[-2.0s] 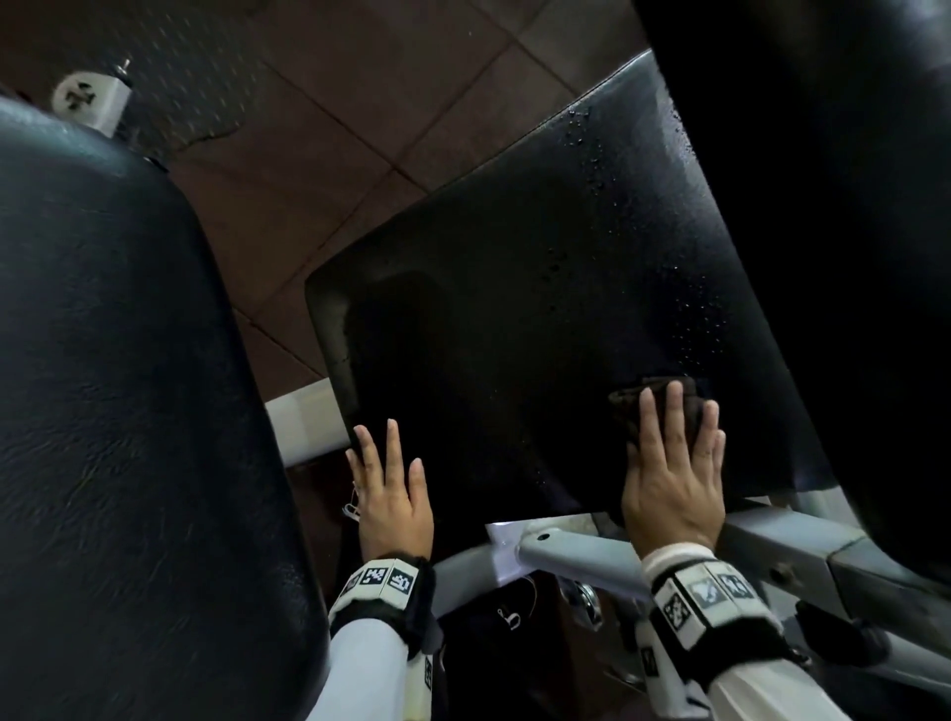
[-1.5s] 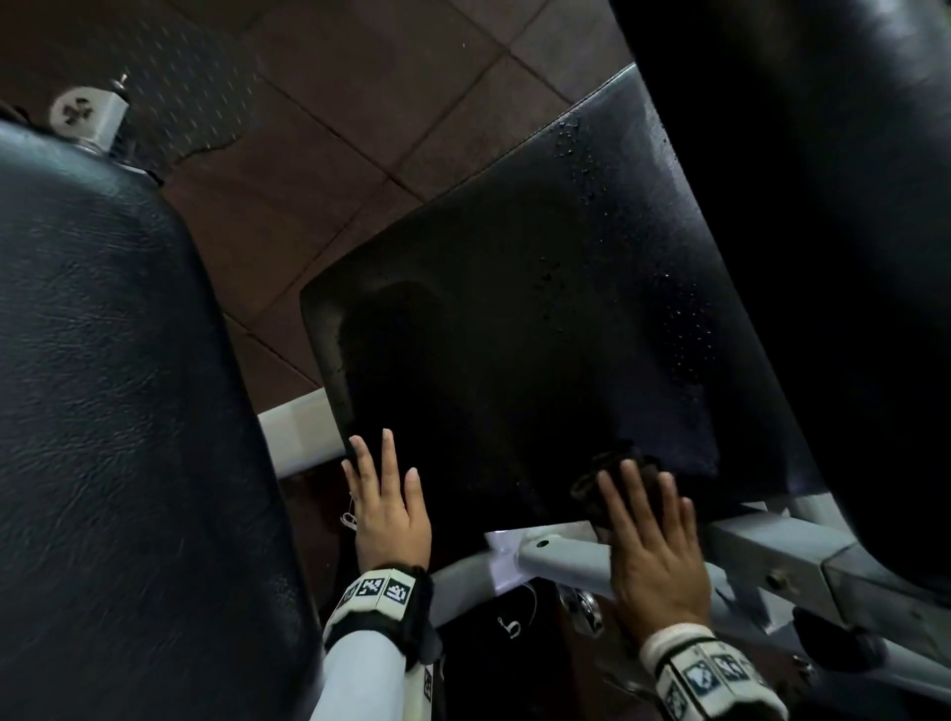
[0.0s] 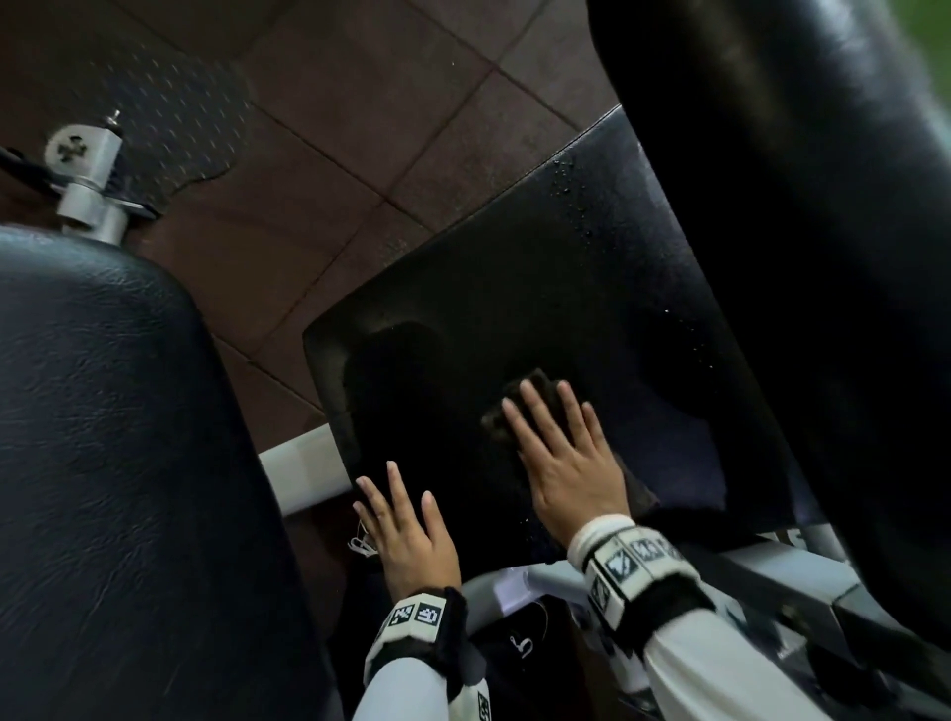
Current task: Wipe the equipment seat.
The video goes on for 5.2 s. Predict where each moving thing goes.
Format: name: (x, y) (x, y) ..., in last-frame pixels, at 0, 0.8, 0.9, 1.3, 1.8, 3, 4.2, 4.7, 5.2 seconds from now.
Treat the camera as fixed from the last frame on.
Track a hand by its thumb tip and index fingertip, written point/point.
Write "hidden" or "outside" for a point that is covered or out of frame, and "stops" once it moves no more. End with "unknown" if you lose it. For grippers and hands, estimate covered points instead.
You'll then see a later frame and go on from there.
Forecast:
dark brown folded cloth: (544, 424) (550, 414) (570, 454) (615, 351) (587, 443) (580, 269) (506, 262) (627, 420) (695, 413)
left hand: (431, 496)/(393, 467) (431, 496)/(388, 467) (431, 496)/(388, 467) (432, 490)/(390, 466) (406, 450)/(367, 427) (409, 431)/(376, 410) (409, 429)/(384, 413) (407, 430)/(378, 408) (409, 434)/(369, 406)
right hand: (532, 457)/(513, 401) (527, 443)/(518, 392) (560, 495)/(540, 437) (584, 369)/(591, 327) (577, 482)/(562, 421) (557, 298)/(554, 248) (503, 294)/(465, 248) (622, 456)/(619, 402) (666, 418)/(694, 376)

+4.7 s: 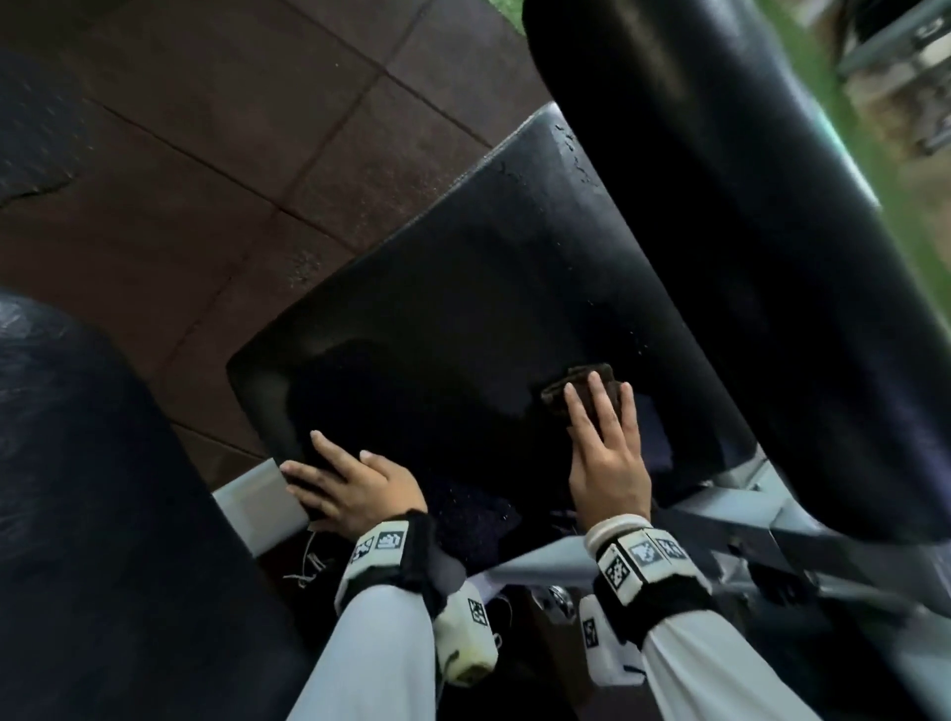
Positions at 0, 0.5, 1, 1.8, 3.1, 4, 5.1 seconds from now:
dark brown folded cloth: (585, 404) (641, 389) (694, 439) (686, 444) (632, 280) (599, 260) (591, 234)
right hand: (585, 438)/(577, 389) (619, 397)/(634, 356) (676, 443)/(718, 432) (661, 449)/(704, 432) (639, 274)/(642, 263) (581, 266)/(593, 228) (592, 231)/(614, 207)

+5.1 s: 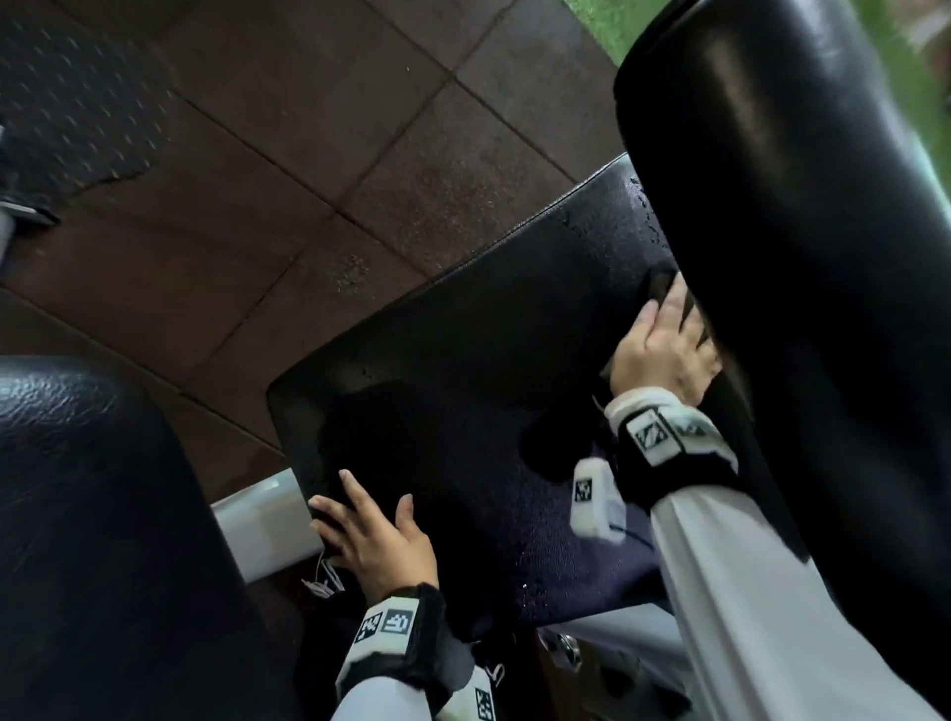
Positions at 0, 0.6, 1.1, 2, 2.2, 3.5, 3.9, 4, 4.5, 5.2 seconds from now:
dark brown folded cloth: (657, 305) (578, 235) (633, 287) (618, 216) (617, 222) (554, 534) (527, 551) (500, 541) (444, 617) (401, 586)
left hand: (410, 498)/(351, 475) (418, 506)/(356, 473) (424, 510)/(362, 472) (423, 512)/(361, 472) (423, 514)/(361, 474) (607, 569)/(551, 517) (575, 558)/(509, 529) (548, 545)/(487, 519) (471, 603)/(422, 604) (414, 568)/(372, 573)
right hand: (660, 305)/(687, 278) (539, 248)/(538, 207) (660, 251)/(668, 250) (628, 209)/(637, 202) (619, 237)/(614, 194) unknown

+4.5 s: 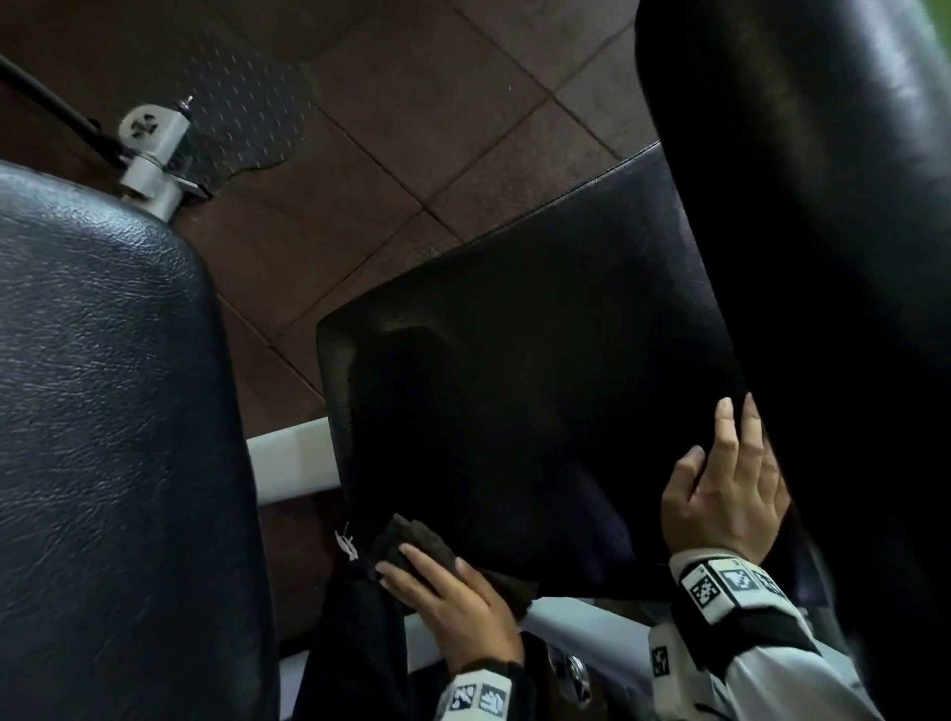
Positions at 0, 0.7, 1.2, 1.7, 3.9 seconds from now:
dark brown folded cloth: (428, 562) (396, 523) (481, 491) (407, 548) (458, 454)
left hand: (455, 553)/(413, 548) (408, 506)/(374, 508) (520, 502)/(476, 470) (423, 537)/(393, 531) (488, 462)/(452, 439)
right hand: (704, 454)/(733, 408) (695, 453)/(731, 408) (693, 453)/(729, 406) (689, 454)/(723, 407) (680, 446)/(698, 416)

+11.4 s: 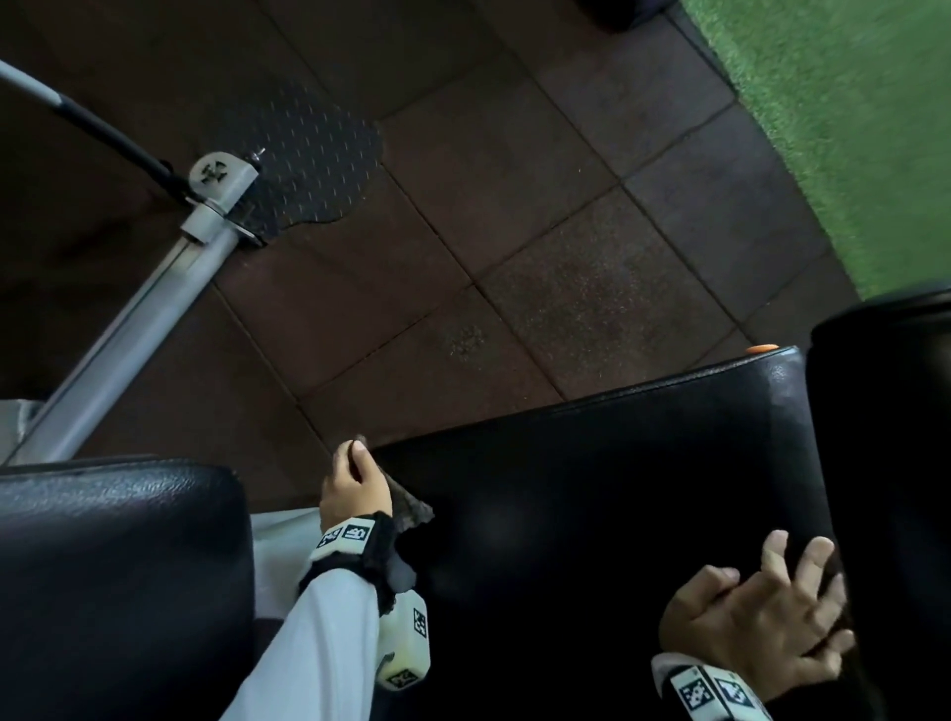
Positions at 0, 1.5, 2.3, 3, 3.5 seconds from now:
dark brown folded cloth: hidden (399, 691) (503, 584) outside outside

